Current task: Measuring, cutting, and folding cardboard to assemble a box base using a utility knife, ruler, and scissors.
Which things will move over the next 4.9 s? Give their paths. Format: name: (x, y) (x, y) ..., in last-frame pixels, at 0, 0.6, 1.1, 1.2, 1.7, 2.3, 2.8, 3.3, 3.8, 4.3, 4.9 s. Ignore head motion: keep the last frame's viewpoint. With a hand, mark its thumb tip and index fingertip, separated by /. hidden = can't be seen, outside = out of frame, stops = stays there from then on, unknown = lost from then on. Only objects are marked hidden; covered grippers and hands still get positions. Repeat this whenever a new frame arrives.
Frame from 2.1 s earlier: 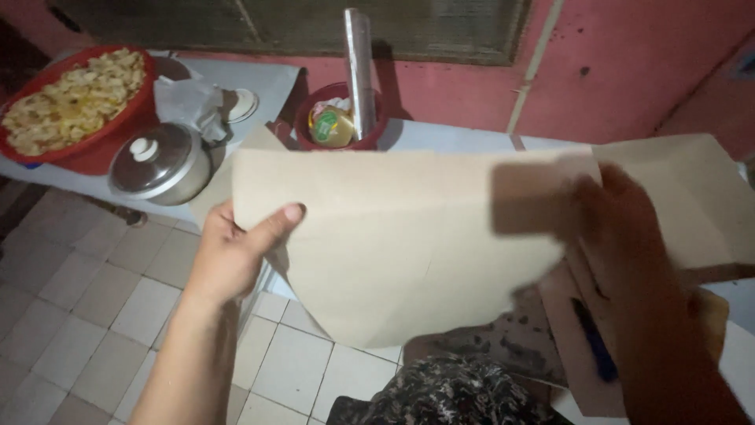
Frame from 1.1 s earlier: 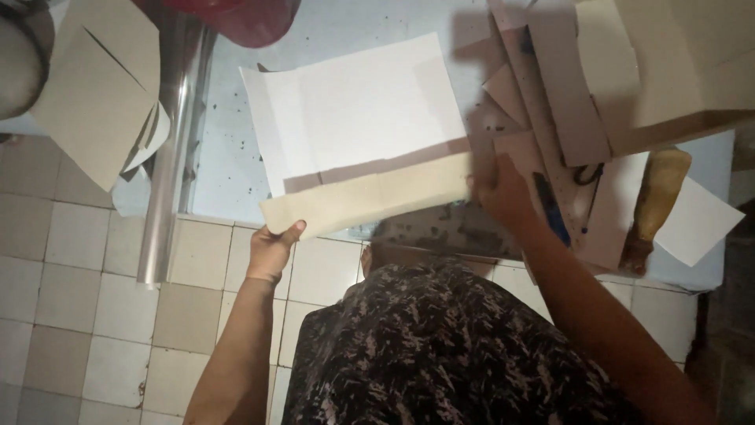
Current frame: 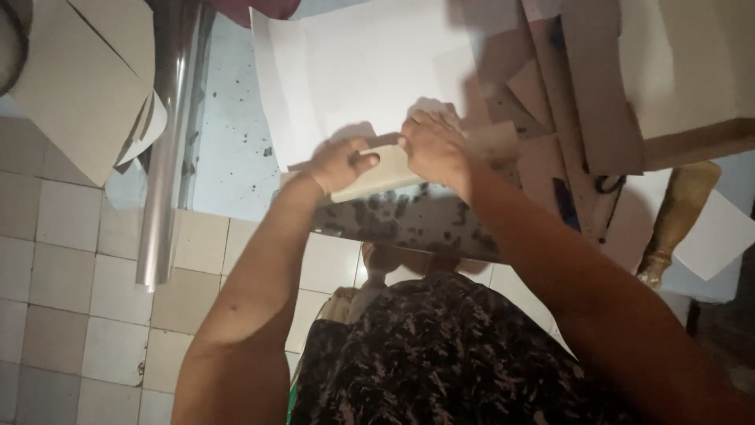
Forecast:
creased cardboard sheet, tan with a white side: (377, 94) (376, 89) (377, 101) (377, 101) (375, 105) (371, 97) (370, 105) (409, 64) (484, 184) (480, 237) (533, 228)
left hand: (380, 161)/(369, 155) (383, 146)/(377, 127) (387, 169)/(379, 142) (388, 174)/(380, 144) (380, 176)/(373, 145) (346, 185)/(333, 154) (424, 181)/(396, 158) (172, 49)/(155, 13) (184, 120)/(173, 107) (63, 83)/(87, 53) (231, 144)/(208, 138)
right hand: (398, 140)/(406, 139) (395, 129)/(403, 128) (396, 147)/(402, 135) (395, 147)/(402, 136) (378, 155)/(391, 144) (454, 137)/(460, 130) (498, 120)/(503, 97) (640, 87)/(649, 59) (705, 77)/(652, 57) (685, 141)/(661, 185) (601, 181)/(651, 176)

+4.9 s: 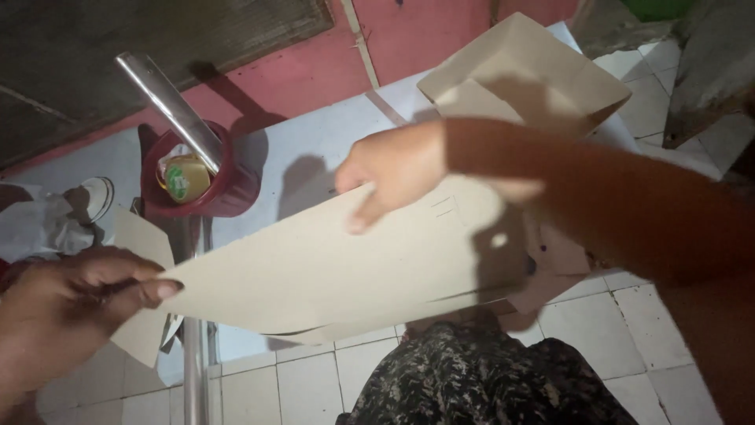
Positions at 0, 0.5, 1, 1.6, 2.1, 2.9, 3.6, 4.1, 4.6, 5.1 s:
creased cardboard sheet, tan with a white side: (360, 260) (345, 261) (266, 234) (338, 233) (333, 227) (334, 229) (327, 247) (279, 196) (330, 200) (338, 189)
left hand: (168, 284)/(161, 287) (159, 261)/(153, 277) (122, 296)/(104, 308) (323, 330)/(324, 321) (327, 315)/(323, 302) (318, 320)/(301, 296) (306, 299)/(295, 281) (164, 254)/(148, 237) (229, 212)/(207, 132) (203, 181)/(191, 196)
right hand: (350, 220)/(378, 205) (376, 195)/(396, 201) (390, 165)/(401, 184) (414, 276)/(421, 277) (406, 261)/(405, 247) (419, 249)/(411, 229) (442, 178)/(436, 147) (429, 177)/(461, 171) (344, 182)/(367, 176) (361, 122)/(376, 130)

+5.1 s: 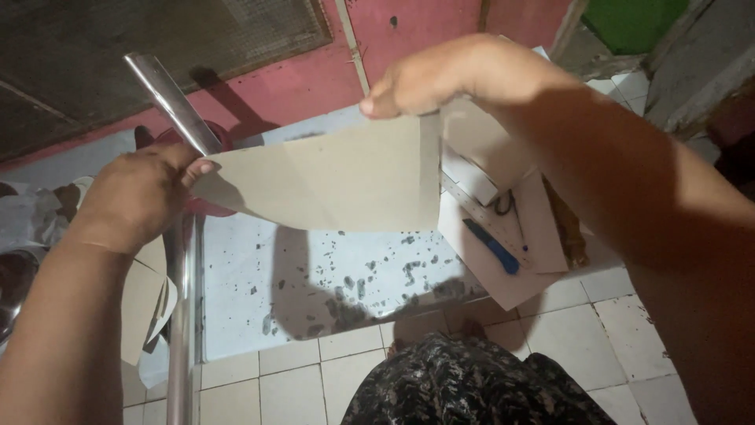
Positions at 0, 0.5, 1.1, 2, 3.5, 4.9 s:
creased cardboard sheet, tan with a white side: (336, 177) (317, 185) (322, 250) (325, 215) (339, 225) (334, 225)
left hand: (210, 165)/(196, 181) (208, 162)/(189, 183) (218, 271)/(227, 263) (301, 311)/(289, 276) (367, 295)/(347, 261) (340, 316)/(325, 290)
right hand: (361, 111)/(374, 124) (384, 101)/(403, 104) (395, 142)/(392, 132) (402, 232)/(384, 216) (393, 259)/(405, 245) (410, 259)/(401, 231)

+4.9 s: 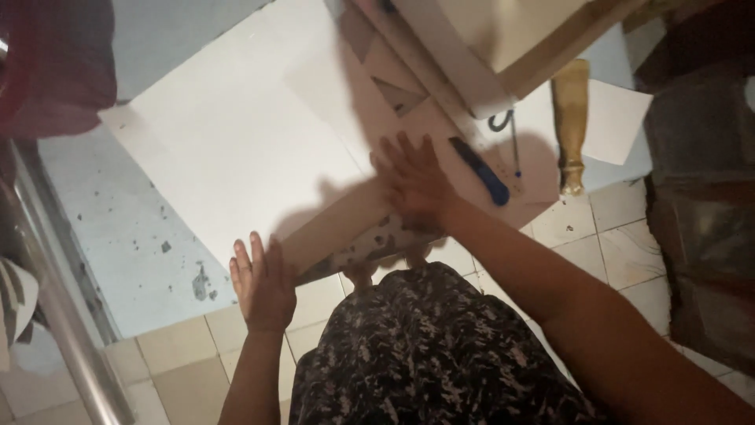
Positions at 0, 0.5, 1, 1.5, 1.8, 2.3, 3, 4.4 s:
creased cardboard sheet, tan with a white side: (271, 148) (269, 135) (268, 134) (270, 132) (270, 150) (134, 142) (305, 161) (293, 141)
left hand: (296, 266)/(272, 236) (306, 265)/(279, 229) (329, 227)/(306, 192) (352, 214)/(348, 182) (356, 210)/(349, 195) (276, 309)/(277, 320) (332, 289)/(323, 254) (302, 215)/(285, 184)
right hand: (383, 194)/(370, 157) (544, 141)/(586, 125) (465, 178)/(467, 169) (385, 197)/(397, 156) (422, 157)/(423, 144) (369, 260)/(374, 237) (369, 277)/(357, 258) (344, 212)/(347, 197)

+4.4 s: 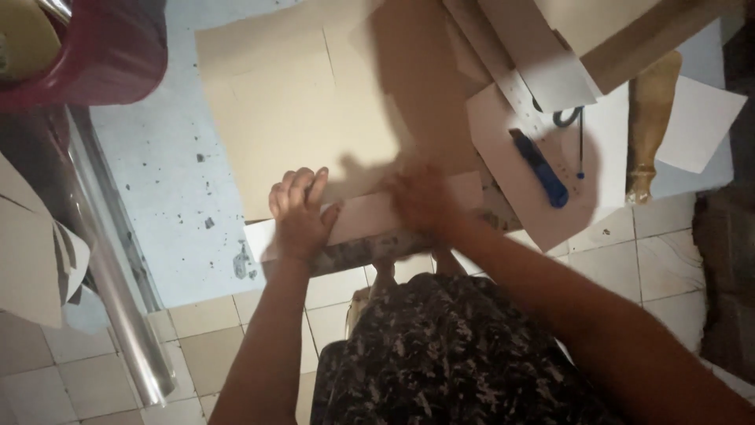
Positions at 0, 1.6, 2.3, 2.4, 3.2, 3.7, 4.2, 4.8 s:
creased cardboard sheet, tan with a white side: (336, 124) (368, 183) (339, 175) (340, 175) (333, 159) (333, 156) (347, 186) (360, 156)
left hand: (339, 202)/(326, 169) (260, 237)/(238, 238) (323, 296)/(315, 276) (320, 294)/(314, 276) (312, 259)/(313, 234) (403, 222)/(401, 192) (385, 249)/(375, 264) (319, 265)/(312, 269)
right hand: (383, 202)/(387, 186) (425, 229)/(425, 219) (418, 262)/(416, 238) (431, 257)/(432, 230) (420, 223)/(414, 183) (413, 225)/(402, 177) (515, 136)/(507, 87) (434, 233)/(418, 220)

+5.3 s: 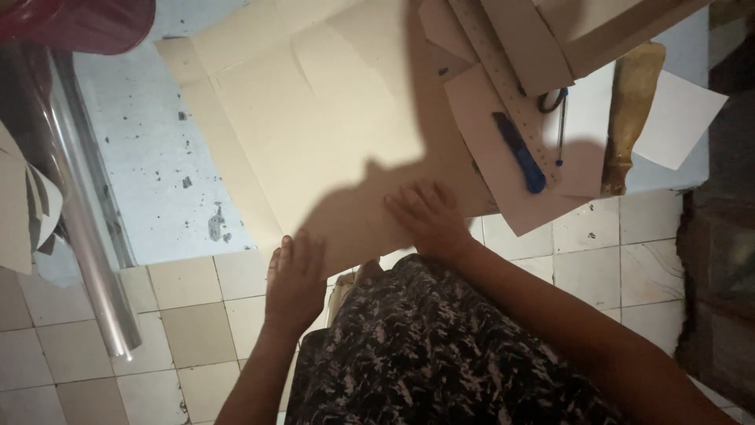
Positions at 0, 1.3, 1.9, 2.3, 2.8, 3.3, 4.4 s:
creased cardboard sheet, tan with a white side: (330, 130) (311, 106) (317, 97) (329, 133) (330, 125) (337, 125) (331, 121)
left hand: (324, 270)/(321, 238) (342, 179)/(322, 142) (386, 160)/(365, 140) (310, 231)/(293, 229) (317, 248)/(304, 214) (320, 253)/(312, 223) (323, 219)/(308, 212)
right hand: (400, 217)/(389, 200) (355, 149)/(344, 127) (426, 104)/(411, 87) (439, 89)/(451, 45) (383, 230)/(373, 212) (409, 235)/(407, 203) (402, 212)/(406, 204)

